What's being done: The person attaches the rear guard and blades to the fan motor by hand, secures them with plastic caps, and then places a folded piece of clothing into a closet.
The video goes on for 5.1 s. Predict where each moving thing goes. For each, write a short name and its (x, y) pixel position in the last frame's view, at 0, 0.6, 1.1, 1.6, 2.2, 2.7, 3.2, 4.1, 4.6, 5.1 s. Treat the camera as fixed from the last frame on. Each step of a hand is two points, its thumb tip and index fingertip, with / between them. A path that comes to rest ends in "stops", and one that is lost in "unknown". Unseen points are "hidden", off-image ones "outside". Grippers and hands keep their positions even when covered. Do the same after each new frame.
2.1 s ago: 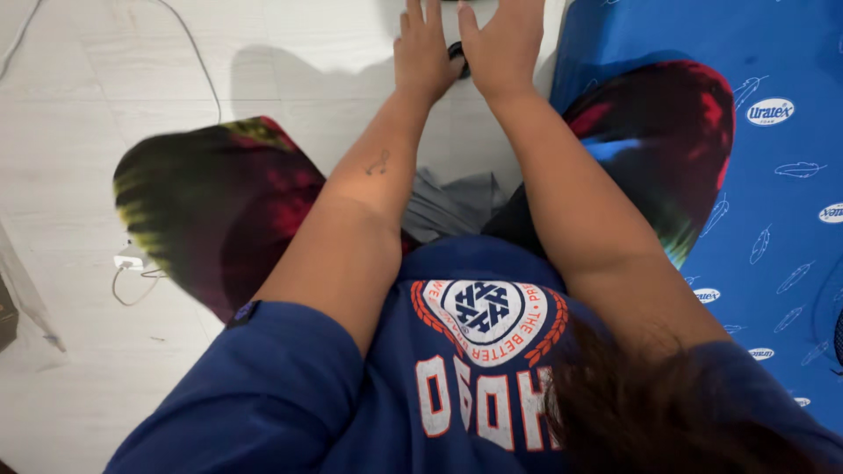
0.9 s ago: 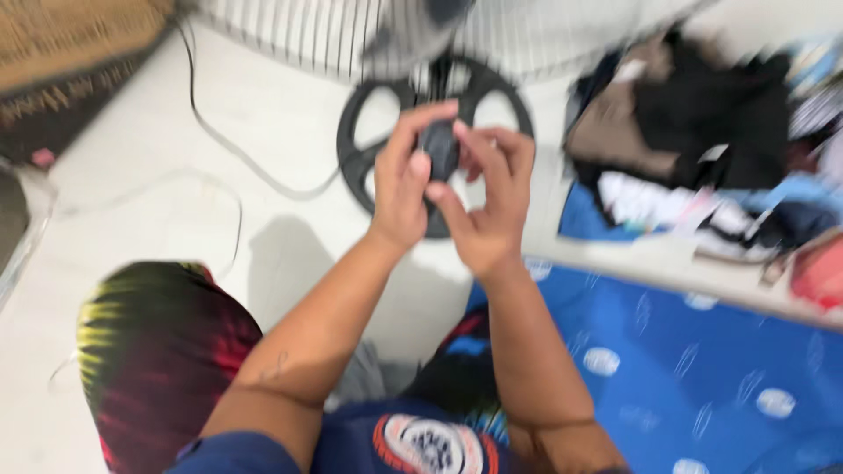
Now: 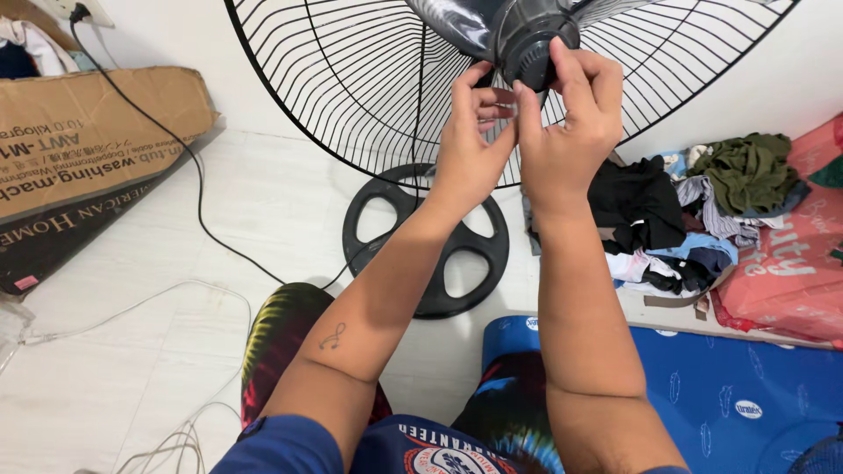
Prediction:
black round plastic blade cap: (533, 63) (543, 63) (543, 58) (543, 59) (544, 59) (545, 60) (543, 57) (543, 52) (546, 49) (551, 46)
left hand: (523, 118)/(487, 63) (520, 99)/(487, 54) (517, 78)/(488, 47) (518, 78)/(488, 48) (518, 75)/(493, 49) (510, 66)/(494, 52) (488, 58)/(498, 47) (491, 59)/(502, 54) (511, 59)/(500, 37) (508, 61)/(501, 42)
right hand: (525, 84)/(556, 40) (529, 91)/(553, 47) (529, 88)/(603, 33) (529, 93)/(662, 49) (547, 96)/(656, 64) (521, 78)/(632, 36) (516, 68)/(560, 57) (519, 73)/(556, 51) (543, 86)/(528, 58) (531, 83)/(542, 47)

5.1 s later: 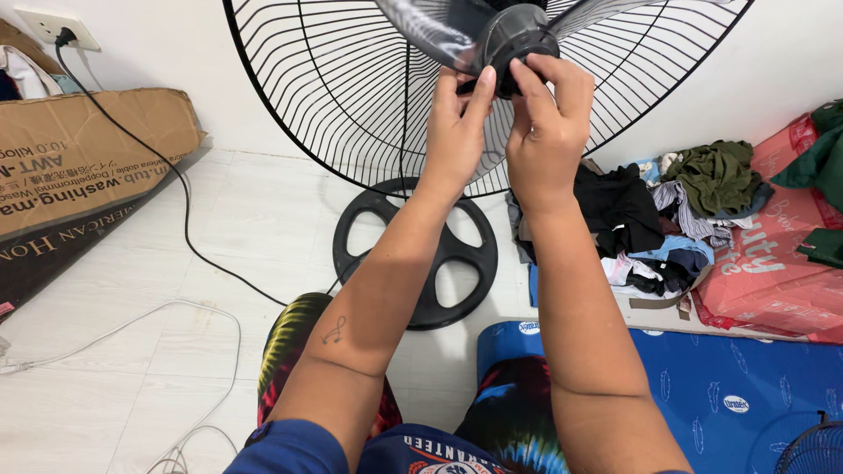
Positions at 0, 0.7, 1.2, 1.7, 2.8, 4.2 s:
left hand: (491, 75)/(484, 59) (464, 42)/(431, 17) (401, 152)/(344, 137) (480, 78)/(381, 48) (522, 43)/outside (453, 106)/(485, 45)
right hand: (513, 95)/(522, 62) (516, 86)/(542, 57) (519, 98)/(531, 68) (522, 92)/(531, 64) (528, 72)/(565, 62) (520, 71)/(557, 63)

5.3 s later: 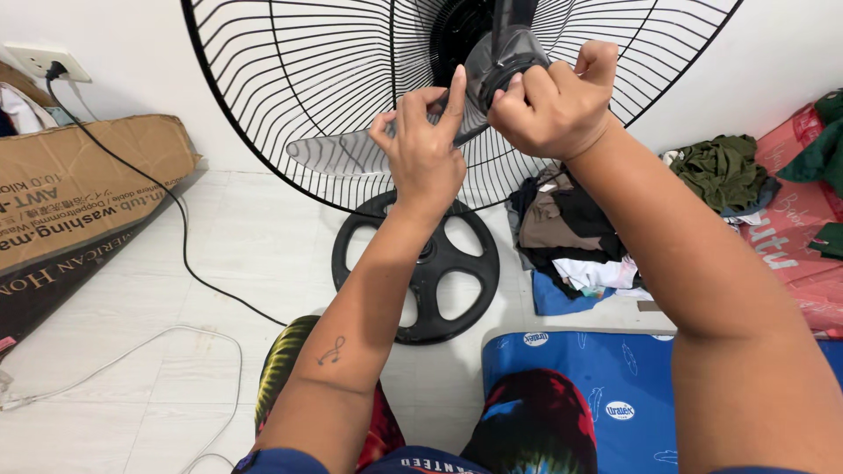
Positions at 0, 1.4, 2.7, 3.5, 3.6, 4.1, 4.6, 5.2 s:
black round plastic blade cap: (516, 83) (520, 81) hidden hidden hidden hidden hidden (508, 102)
translucent gray three-blade fan propeller: (503, 66) (498, 65) hidden hidden hidden (487, 85) stops
black wire front fan guard with dark blue center disc: outside outside outside outside outside outside (780, 410) (722, 361)
left hand: (440, 138)/(463, 69) (435, 136)/(452, 71) (770, 459)/outside (709, 420)/(764, 383) (709, 409)/(752, 365) (686, 333)/(700, 278) (518, 233)/(528, 218) (500, 222)/(472, 185)
right hand: (516, 83)/(526, 96) (494, 104)/(540, 105) outside outside outside outside outside outside

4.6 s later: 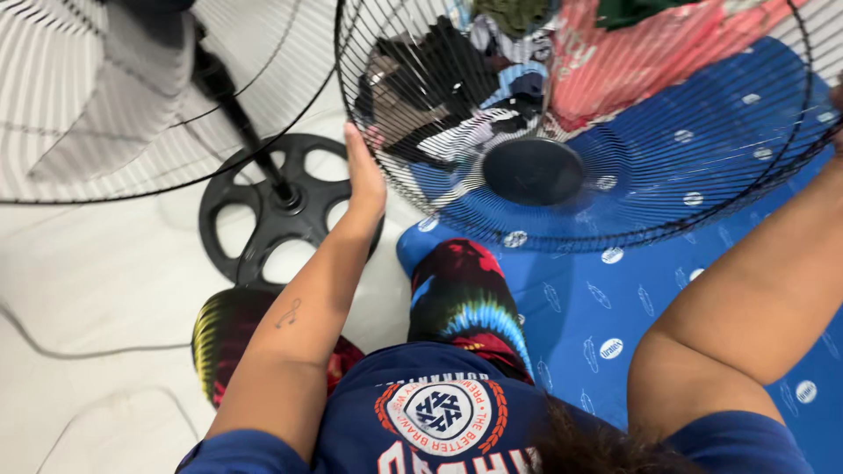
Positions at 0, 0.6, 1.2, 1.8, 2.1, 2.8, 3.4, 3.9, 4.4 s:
black wire front fan guard with dark blue center disc: (540, 151) (504, 119) (311, 7) outside outside outside outside outside (207, 4)
left hand: (348, 127)/(356, 109) (286, 117)/(243, 93) outside outside outside outside outside outside outside
right hand: outside/(834, 74) (714, 24)/(703, 60) outside outside outside outside outside outside outside

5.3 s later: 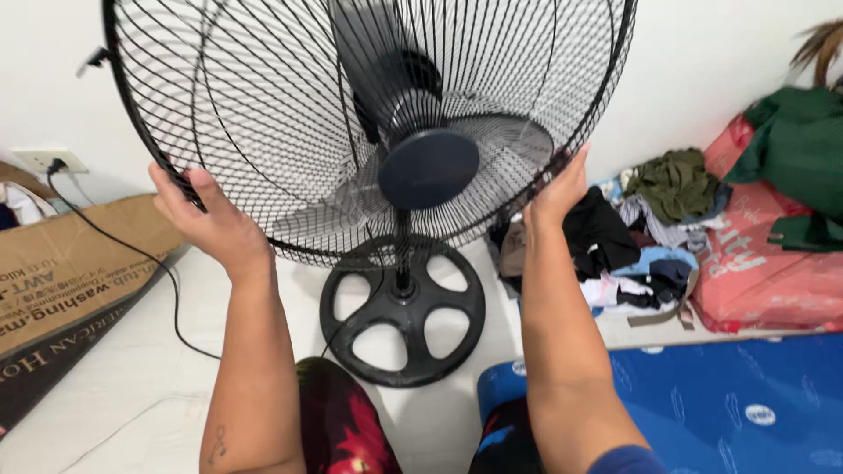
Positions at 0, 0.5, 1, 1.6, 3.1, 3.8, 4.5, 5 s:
black wire front fan guard with dark blue center disc: (424, 155) (422, 150) (422, 150) (424, 150) (419, 153) (445, 143) (456, 134) (454, 137)
left hand: (194, 169)/(157, 159) (194, 169)/(160, 160) (196, 166)/(159, 159) (198, 166)/(160, 155) (190, 161)/(159, 155) (228, 152)/(170, 149) (231, 87)/(114, 43) (210, 74)/(155, 83)
right hand: (591, 146)/(569, 131) outside outside outside outside outside outside outside

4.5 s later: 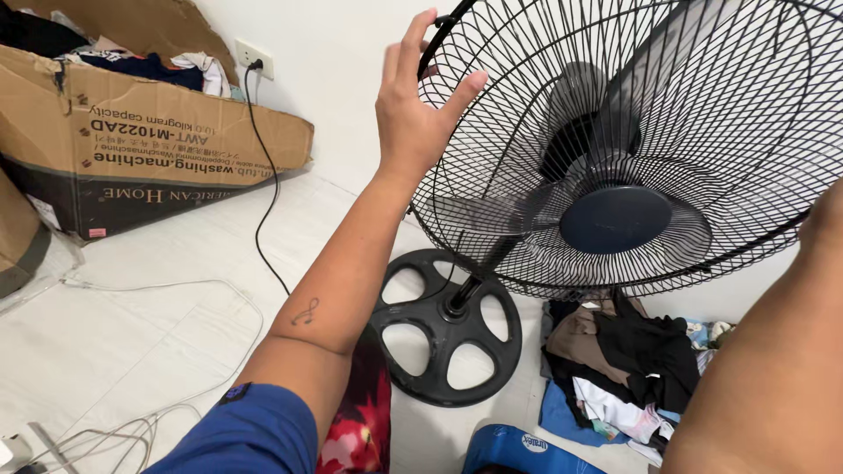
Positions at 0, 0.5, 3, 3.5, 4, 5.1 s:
black wire front fan guard with dark blue center disc: (615, 204) (611, 206) (547, 245) (553, 239) (574, 236) (588, 227)
left hand: (490, 79)/(432, 11) (487, 63)/(436, 50) (472, 263)/(515, 273) (470, 268)/(515, 283) (495, 265)/(511, 279) (474, 254)/(500, 257)
right hand: outside/(814, 142) (831, 160)/(799, 154) unknown

